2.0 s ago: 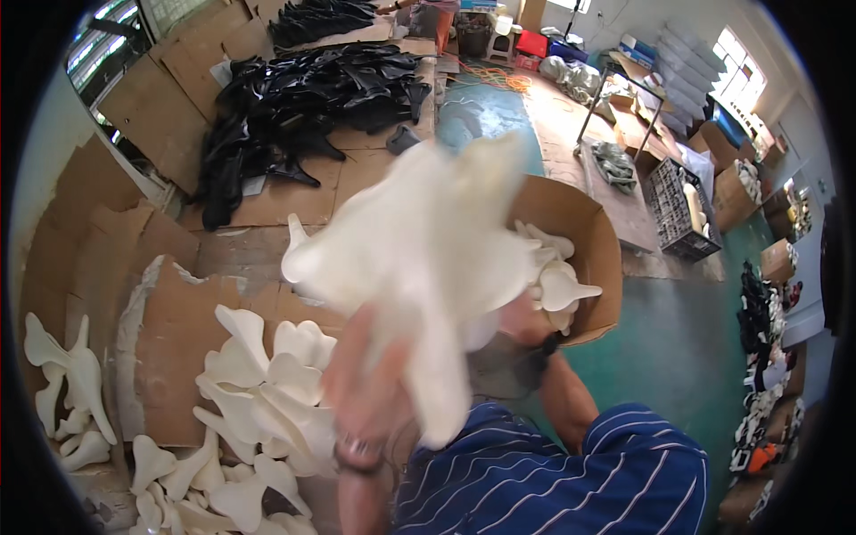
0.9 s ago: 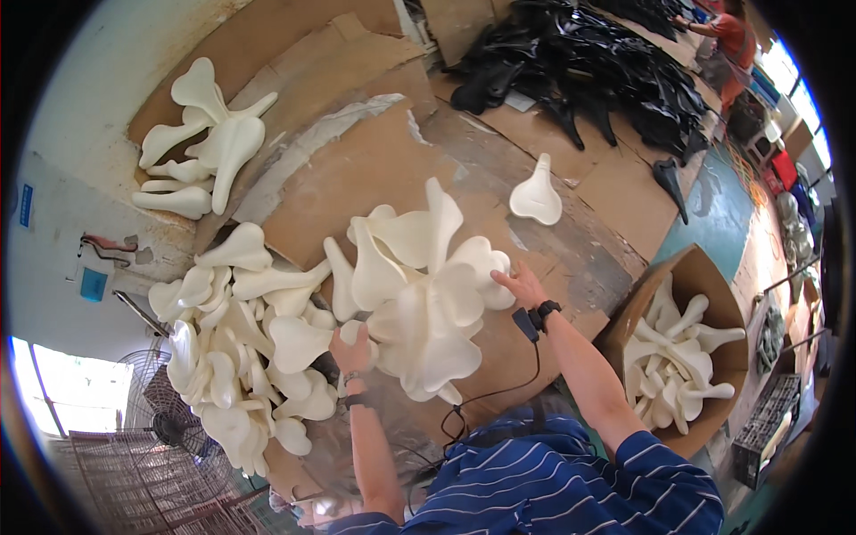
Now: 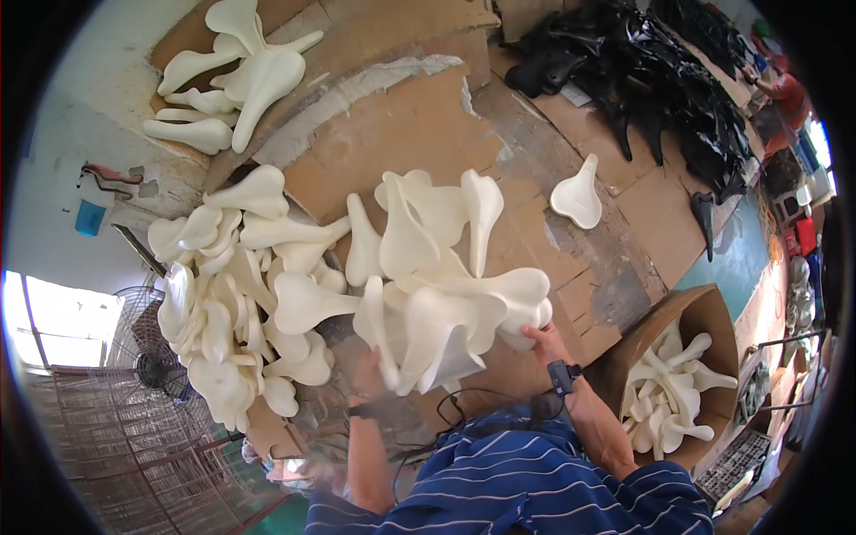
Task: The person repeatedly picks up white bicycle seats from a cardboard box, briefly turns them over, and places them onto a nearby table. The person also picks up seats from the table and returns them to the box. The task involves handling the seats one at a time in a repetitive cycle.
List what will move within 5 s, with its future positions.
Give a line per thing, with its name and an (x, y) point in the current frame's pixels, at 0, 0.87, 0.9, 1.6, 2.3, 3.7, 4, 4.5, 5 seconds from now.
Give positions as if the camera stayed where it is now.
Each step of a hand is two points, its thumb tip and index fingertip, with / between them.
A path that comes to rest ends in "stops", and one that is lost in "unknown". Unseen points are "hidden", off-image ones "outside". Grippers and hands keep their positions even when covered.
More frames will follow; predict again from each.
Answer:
large bunch of white foam bicycle seats: (448, 321) (471, 356) (473, 357) (557, 364) (677, 401) (678, 386) stops
white foam bicycle seat: (578, 197) (578, 197) (578, 197) (578, 197) (578, 197) (578, 197) (578, 197) (574, 210) (472, 232)
left hand: (374, 346)/(387, 340) (385, 374)/(376, 351) (379, 377)/(371, 354) (445, 374)/(442, 336) (624, 395)/(624, 371) (551, 318)/(546, 296) (400, 268)/(383, 255) (362, 244)/(341, 242) (344, 236)/(337, 231)
right hand: (522, 328)/(527, 306) (514, 381)/(519, 342) (511, 384)/(517, 344) (566, 404)/(586, 349) (648, 434)/(660, 428) (629, 350)/(637, 347) (606, 236)/(618, 237) (596, 232)/(592, 234) (493, 237)/(493, 235)

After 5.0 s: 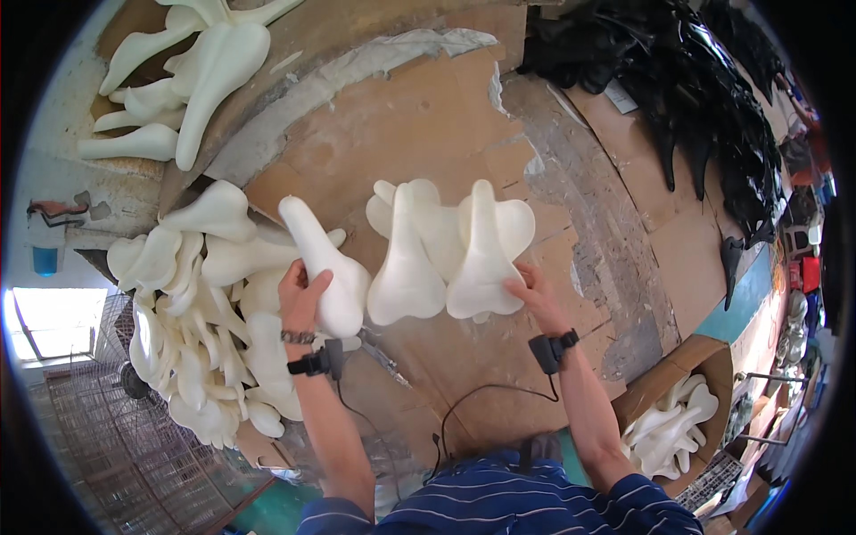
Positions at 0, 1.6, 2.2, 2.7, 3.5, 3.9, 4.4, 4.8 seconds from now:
white foam bicycle seat: (484, 267) (628, 416) (699, 411) hidden hidden hidden hidden hidden
white foam bicycle seat: (329, 274) (590, 426) hidden hidden hidden hidden hidden hidden
small bunch of white foam bicycle seats: (421, 247) (617, 387) (672, 430) (672, 430) (672, 430) (672, 430) hidden hidden
left hand: (326, 273)/(317, 261) (561, 472)/(598, 416) (566, 445)/(583, 423) (488, 396)/(496, 376) (480, 394)/(487, 373) (472, 394)/(476, 375) (455, 374)/(449, 353) (210, 255)/(203, 242)
right hand: (509, 281)/(508, 272) (600, 470)/(609, 442) (611, 449)/(625, 439) (620, 433)/(617, 437) (571, 440)/(572, 441) (573, 439)/(573, 443) (600, 408)/(613, 410) (668, 318)/(678, 310)

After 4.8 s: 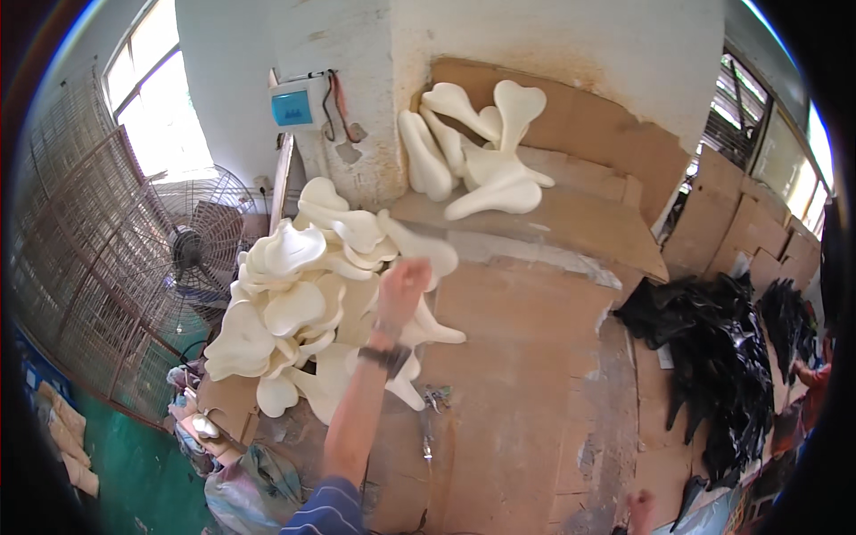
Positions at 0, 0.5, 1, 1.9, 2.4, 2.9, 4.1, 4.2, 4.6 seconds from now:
stack of white foam bicycle seats: (431, 151) (431, 151) (444, 133) (419, 386) (458, 366) stops
white foam bicycle seat: (499, 197) (499, 197) (501, 191) (475, 375) (477, 396) stops
cluster of white foam bicycle seats: (498, 127) (498, 127) (498, 127) (498, 127) (498, 127) (509, 149) (518, 189) (501, 233) (466, 411)
wide white foam bicycle seat: (518, 110) (518, 110) (518, 110) (518, 110) (518, 110) (519, 108) (558, 145) (546, 189) (506, 380)
left hand: (438, 272)/(436, 262) (442, 170)/(401, 163) (463, 161)/(424, 144) (416, 422)/(403, 379) (488, 180)/(470, 162) (516, 166)/(485, 146) (480, 223)/(465, 203) (459, 277)/(441, 248) (422, 468)/(399, 445)
right hand: (637, 499)/(645, 499) (593, 234)/(594, 235) (519, 176)/(519, 177) (465, 421)/(464, 413) (574, 229)/(576, 225) (561, 228)/(564, 229) (565, 236)/(572, 222) (559, 272)/(566, 257) (561, 430)/(527, 410)

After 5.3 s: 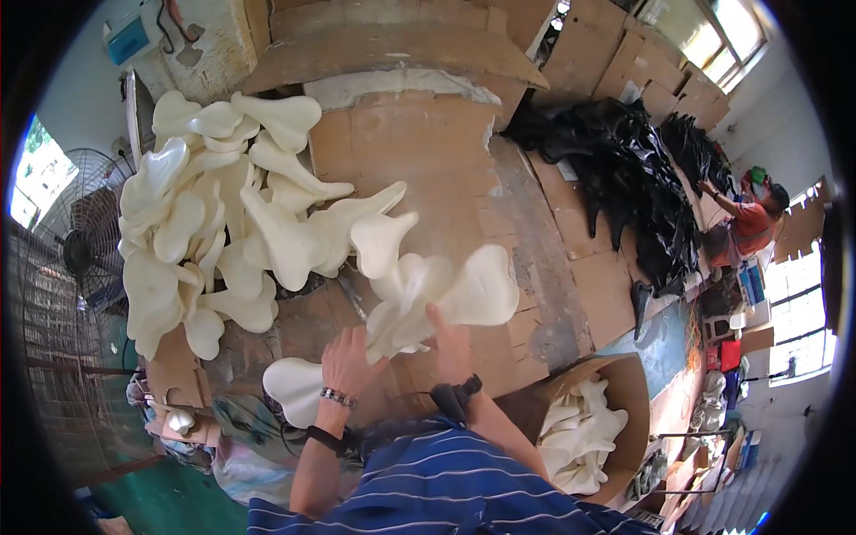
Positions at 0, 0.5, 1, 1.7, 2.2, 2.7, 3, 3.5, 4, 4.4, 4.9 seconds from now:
cluster of white foam bicycle seats: (415, 305) (421, 337) (427, 343) (425, 323) (423, 311) (419, 307) (417, 309) (414, 306) (409, 305) (383, 303) (333, 301)
wide white foam bicycle seat: (475, 292) (483, 328) (468, 341) (461, 315) (459, 299) (455, 296) (461, 294) (460, 290) (461, 288) (463, 287) (429, 289)
left hand: (384, 359)/(364, 335) (391, 372)/(381, 352) (394, 372)/(377, 348) (401, 347)/(389, 324) (395, 335)/(385, 311) (389, 327)/(379, 307) (384, 322)/(373, 302) (380, 319)/(369, 300) (373, 316)/(363, 298) (346, 308)/(342, 293) (319, 304)/(313, 295)
right hand: (431, 306)/(438, 298) (447, 329)/(447, 325) (455, 341)/(449, 330) (419, 343)/(433, 323) (418, 334)/(425, 321) (418, 330)/(422, 319) (420, 330)/(423, 319) (419, 332)/(420, 320) (423, 335)/(422, 317) (440, 325)/(430, 306) (413, 357)/(403, 331)

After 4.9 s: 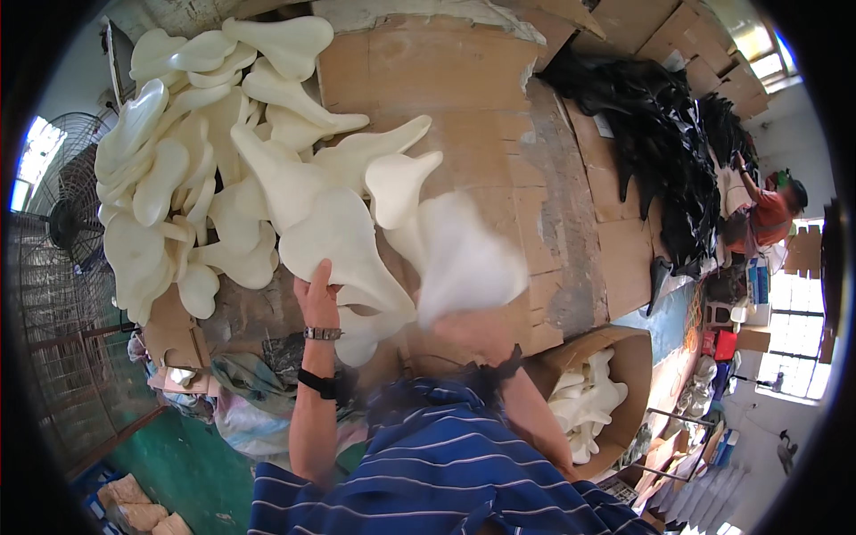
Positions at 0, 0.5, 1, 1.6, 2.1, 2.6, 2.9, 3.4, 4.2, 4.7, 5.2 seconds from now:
cluster of white foam bicycle seats: (341, 254) (326, 262) (322, 265) (353, 273) (371, 260) (402, 268) (554, 318) (630, 423) (597, 401) hidden hidden
wide white foam bicycle seat: (465, 263) (338, 359) (370, 341) (591, 216) (414, 248) (408, 280) (482, 314) (610, 456) hidden hidden hidden
white foam bicycle seat: hidden hidden hidden hidden hidden hidden hidden (288, 280) (288, 280) (292, 271) (313, 288)
left hand: (324, 259)/(318, 248) (311, 269)/(307, 256) (321, 284)/(321, 275) (333, 291)/(333, 298) (343, 290)/(349, 288) (341, 296)/(337, 284) (423, 298)/(429, 275) (577, 416)/(595, 385) (311, 321)/(325, 293) (314, 279)/(305, 254) (294, 306)/(290, 269)
right hand: (432, 329)/(422, 296) (393, 352)/(375, 330) (432, 362)/(422, 333) (541, 274)/(526, 227) (432, 285)/(436, 251) (426, 325)/(448, 278) (491, 351)/(528, 316) (582, 447)/(599, 465) (482, 323)/(488, 303) (438, 214)/(434, 219) (410, 160)/(406, 171)

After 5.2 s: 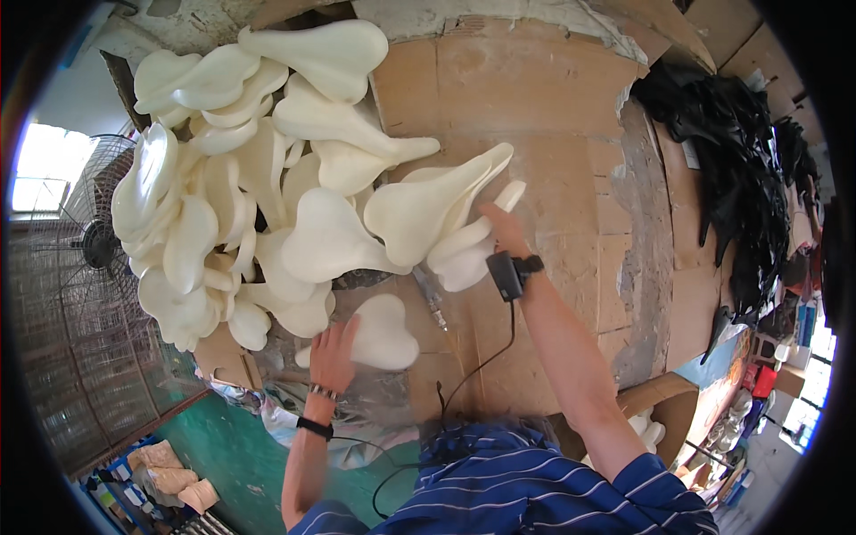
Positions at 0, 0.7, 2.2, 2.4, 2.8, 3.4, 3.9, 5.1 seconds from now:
stack of white foam bicycle seats: (425, 207) (423, 223) (643, 451) (645, 448) (645, 448) hidden hidden hidden
white foam bicycle seat: (468, 245) (461, 226) (622, 505) (619, 502) hidden hidden hidden hidden
white foam bicycle seat: (372, 336) (310, 265) (636, 442) (664, 438) (683, 441) stops
white foam bicycle seat: (332, 241) (344, 253) (637, 441) (664, 434) (686, 434) stops
pair of white foam bicycle seats: hidden hidden hidden hidden hidden (641, 472) (639, 503) (601, 470)
left hand: (350, 353)/(347, 318) (347, 269)/(340, 254) (638, 472)/(640, 434) (666, 466)/(666, 435) (632, 455)/(639, 434) (628, 480)/(649, 462) (643, 498)/(653, 480) (542, 448)/(551, 424)
right hand: (484, 201)/(479, 210) (453, 186)/(451, 192) (621, 488)/(620, 486) (624, 495)/(619, 494) (631, 465)/(641, 476) (633, 473)/(650, 473) (630, 512)/(647, 508) (594, 481)/(598, 481)

